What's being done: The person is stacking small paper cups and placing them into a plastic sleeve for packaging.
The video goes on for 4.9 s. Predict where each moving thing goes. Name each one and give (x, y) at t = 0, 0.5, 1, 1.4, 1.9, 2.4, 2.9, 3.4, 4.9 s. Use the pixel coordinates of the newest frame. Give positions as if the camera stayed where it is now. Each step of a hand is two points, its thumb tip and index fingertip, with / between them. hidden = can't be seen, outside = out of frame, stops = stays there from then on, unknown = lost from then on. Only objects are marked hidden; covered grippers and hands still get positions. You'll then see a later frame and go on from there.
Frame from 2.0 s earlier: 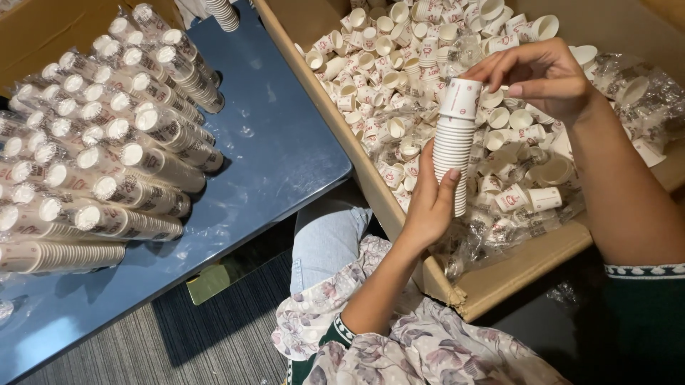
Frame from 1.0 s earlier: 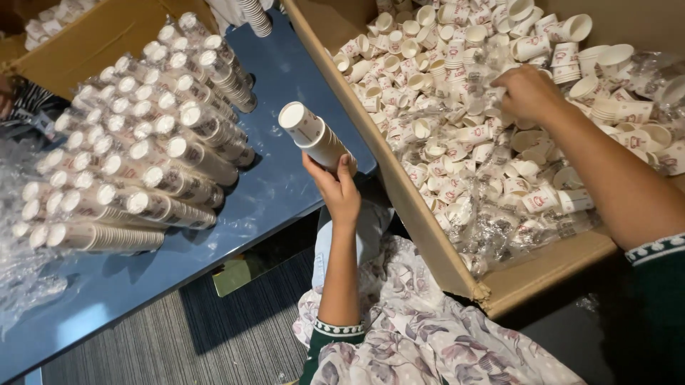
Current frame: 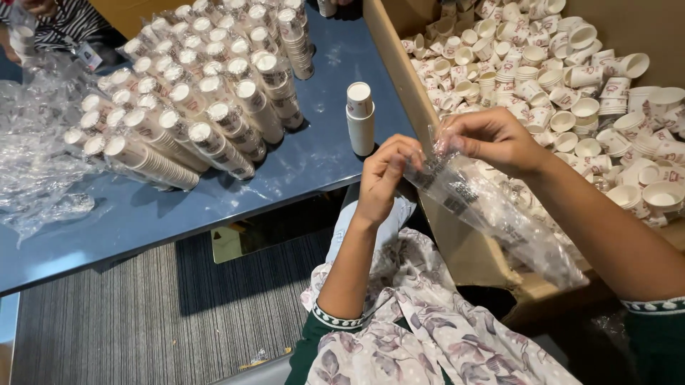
tall stack of white paper cups: (361, 120) (361, 120) (361, 120) (361, 120) (361, 120) (358, 118) (352, 137) (363, 220) (423, 229)
clear plastic sleeve: (495, 214) (478, 202) (474, 125) (440, 104) (385, 58) (350, 72) (341, 134) (361, 230) (421, 225)
left hand: (394, 156)/(417, 163) (395, 155)/(400, 156) (375, 153)/(380, 155) (364, 146)/(368, 157) (332, 87)/(337, 96) (336, 105)/(336, 115) (351, 140)/(340, 136) (340, 145)/(338, 148) (370, 183)/(360, 176)
right hand: (454, 148)/(443, 152) (421, 131)/(430, 142) (411, 137)/(415, 125) (403, 141)/(399, 118) (373, 80)/(384, 55) (366, 98)/(371, 91) (367, 124)/(378, 126) (359, 139)/(353, 155) (387, 172)/(394, 166)

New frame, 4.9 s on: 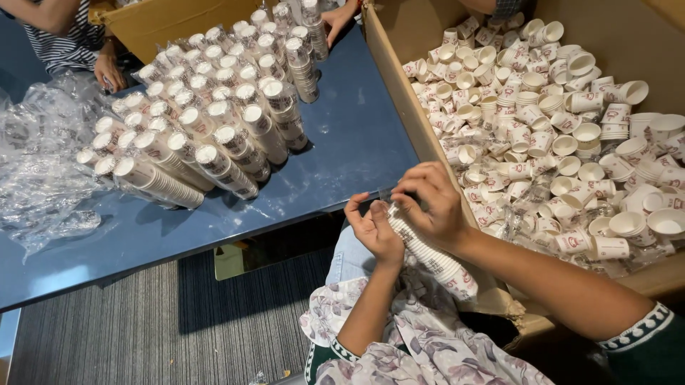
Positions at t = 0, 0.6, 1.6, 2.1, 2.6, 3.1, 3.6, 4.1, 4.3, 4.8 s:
tall stack of white paper cups: (430, 252) (418, 263) (270, 171) (267, 150) stops
clear plastic sleeve: (428, 250) (418, 263) (270, 172) (267, 150) stops
stack of white paper cups: hidden hidden hidden hidden hidden hidden (519, 226) (506, 219) (504, 219) (505, 207)
left hand: (377, 203)/(367, 195) (376, 205)/(376, 196) (291, 171)/(257, 180) (331, 154)/(293, 167) (522, 266)/(522, 264) (518, 257)/(517, 235) (483, 202)/(505, 190) (494, 215)/(485, 204) (493, 217)/(480, 205) (495, 208)/(487, 196)
right hand: (394, 194)/(401, 188) (386, 207)/(397, 215) (404, 178)/(401, 172) (510, 104)/(510, 93) (485, 190)/(475, 185) (498, 196)/(501, 169) (532, 206)/(507, 206) (522, 117)/(527, 121) (490, 114)/(506, 126) (477, 150)/(479, 154)

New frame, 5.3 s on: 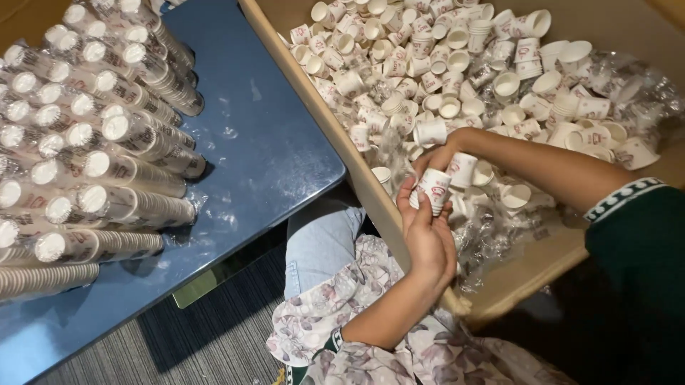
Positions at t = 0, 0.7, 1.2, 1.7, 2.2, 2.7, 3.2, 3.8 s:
stack of white paper cups: (431, 191) (431, 194) (437, 193) (415, 159) (420, 162) (437, 159) (417, 158) (421, 165)
small white paper cup: hidden (452, 163) (440, 182) hidden hidden hidden hidden hidden
small white paper cup: hidden hidden hidden (453, 158) (446, 126) (443, 143) hidden hidden
left hand: (422, 194)/(414, 179) (416, 195)/(412, 177) (433, 195)/(417, 172) (397, 159)/(398, 144) (409, 161)/(406, 146) (438, 163)/(431, 144) (398, 161)/(410, 151) (407, 168)/(413, 148)
right hand: (419, 189)/(410, 185) (468, 176)/(436, 150) (484, 191)/(457, 193) (457, 174)/(464, 144) (450, 123)/(455, 124) (453, 151)/(426, 133) (466, 177)/(452, 170) (474, 130)/(489, 110)

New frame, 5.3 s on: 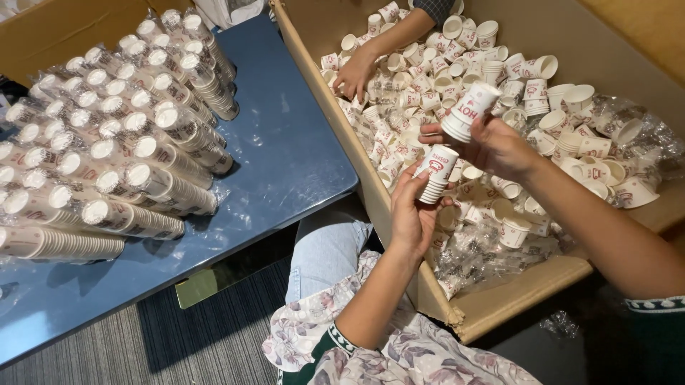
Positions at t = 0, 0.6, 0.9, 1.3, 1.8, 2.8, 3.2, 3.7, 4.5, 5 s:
stack of white paper cups: (436, 174) (430, 166) (431, 173) (433, 176) (437, 177) (440, 178) (456, 190) (465, 194) (453, 191) (457, 195)
short stack of cups marked HOT: (469, 111) (436, 147) (436, 156) (438, 160) (443, 162) hidden hidden hidden hidden hidden
small white paper cup: hidden hidden hidden hidden hidden hidden hidden hidden (456, 139) (462, 173)
small white paper cup: hidden hidden hidden hidden hidden hidden hidden hidden (494, 128) (474, 136)
left hand: (421, 175)/(427, 159) (413, 168)/(422, 151) (415, 169)/(425, 152) (429, 173)/(430, 156) (436, 172)/(434, 156) (443, 163)/(449, 160) (460, 176)/(464, 175) (471, 182)/(473, 185) (456, 177)/(448, 163) (459, 180)/(466, 182)
right hand: (478, 124)/(435, 123) (442, 166)/(420, 124) (452, 161)/(425, 134) (439, 164)/(418, 144) (457, 137)/(468, 138) (467, 117)/(453, 100) (429, 203)/(435, 212) (438, 198)/(435, 194) (479, 153)/(472, 125) (491, 118)/(459, 127)

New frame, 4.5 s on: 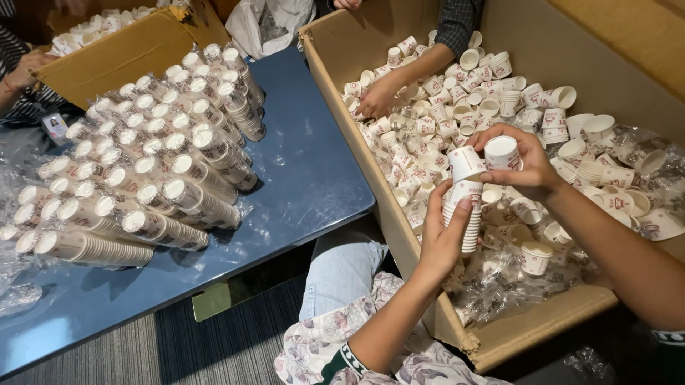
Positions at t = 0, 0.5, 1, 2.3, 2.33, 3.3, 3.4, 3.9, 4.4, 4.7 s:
stack of white paper cups: (462, 214) (466, 218) (449, 209) (457, 216) (457, 214) (456, 208) (457, 210) (473, 223) (467, 213) (470, 215)
small white paper cup: (466, 164) (471, 196) hidden hidden hidden hidden hidden hidden hidden hidden
small white paper cup: (503, 154) (483, 161) (448, 183) hidden hidden hidden hidden hidden hidden hidden
few nested white paper cups: hidden hidden hidden (463, 162) (458, 171) (456, 179) (457, 181) hidden hidden hidden
small white paper cup: hidden hidden hidden hidden hidden hidden hidden (492, 174) (472, 182) (476, 183)
left hand: (465, 200)/(458, 186) (468, 203)/(476, 205) (443, 194)/(455, 193) (455, 196)/(465, 195) (455, 196)/(465, 195) (448, 194)/(460, 189) (450, 195)/(462, 190) (471, 205)/(480, 206) (463, 202)/(465, 184) (466, 204)/(471, 188)
right hand: (489, 177)/(481, 150) (500, 144)/(468, 152) (454, 173)/(440, 157) (470, 170)/(445, 153) (467, 173)/(443, 156) (470, 242)/(451, 231) (468, 225)/(454, 216) (509, 184)/(482, 164) (480, 180)/(472, 169) (464, 205)/(456, 193)

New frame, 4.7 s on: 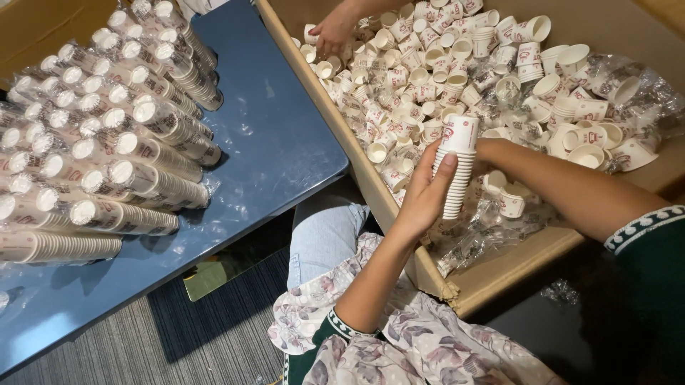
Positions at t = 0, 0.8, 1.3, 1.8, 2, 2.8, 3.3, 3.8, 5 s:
stack of white paper cups: (455, 167) (448, 162) (445, 157) (454, 158) (453, 160) (426, 134) (451, 140) (456, 148) (447, 133)
small white paper cup: hidden hidden hidden hidden (440, 87) (419, 98) (456, 101) (462, 108) hidden
small white paper cup: hidden hidden hidden hidden hidden hidden (460, 71) (466, 67) (452, 103)
left hand: (450, 156)/(454, 139) (439, 151)/(440, 135) (434, 148)/(442, 136) (446, 150)/(449, 137) (444, 151)/(447, 131) (427, 150)/(403, 120) (450, 156)/(429, 120) (454, 163)/(440, 127) (449, 166)/(431, 129)
right hand: (449, 159)/(441, 148) (468, 119)/(458, 108) (435, 151)/(434, 147) (425, 138)/(417, 129) (452, 99)/(443, 69) (458, 157)/(446, 155) (451, 89)/(457, 69) (495, 87)/(494, 71) (486, 82)/(474, 75)

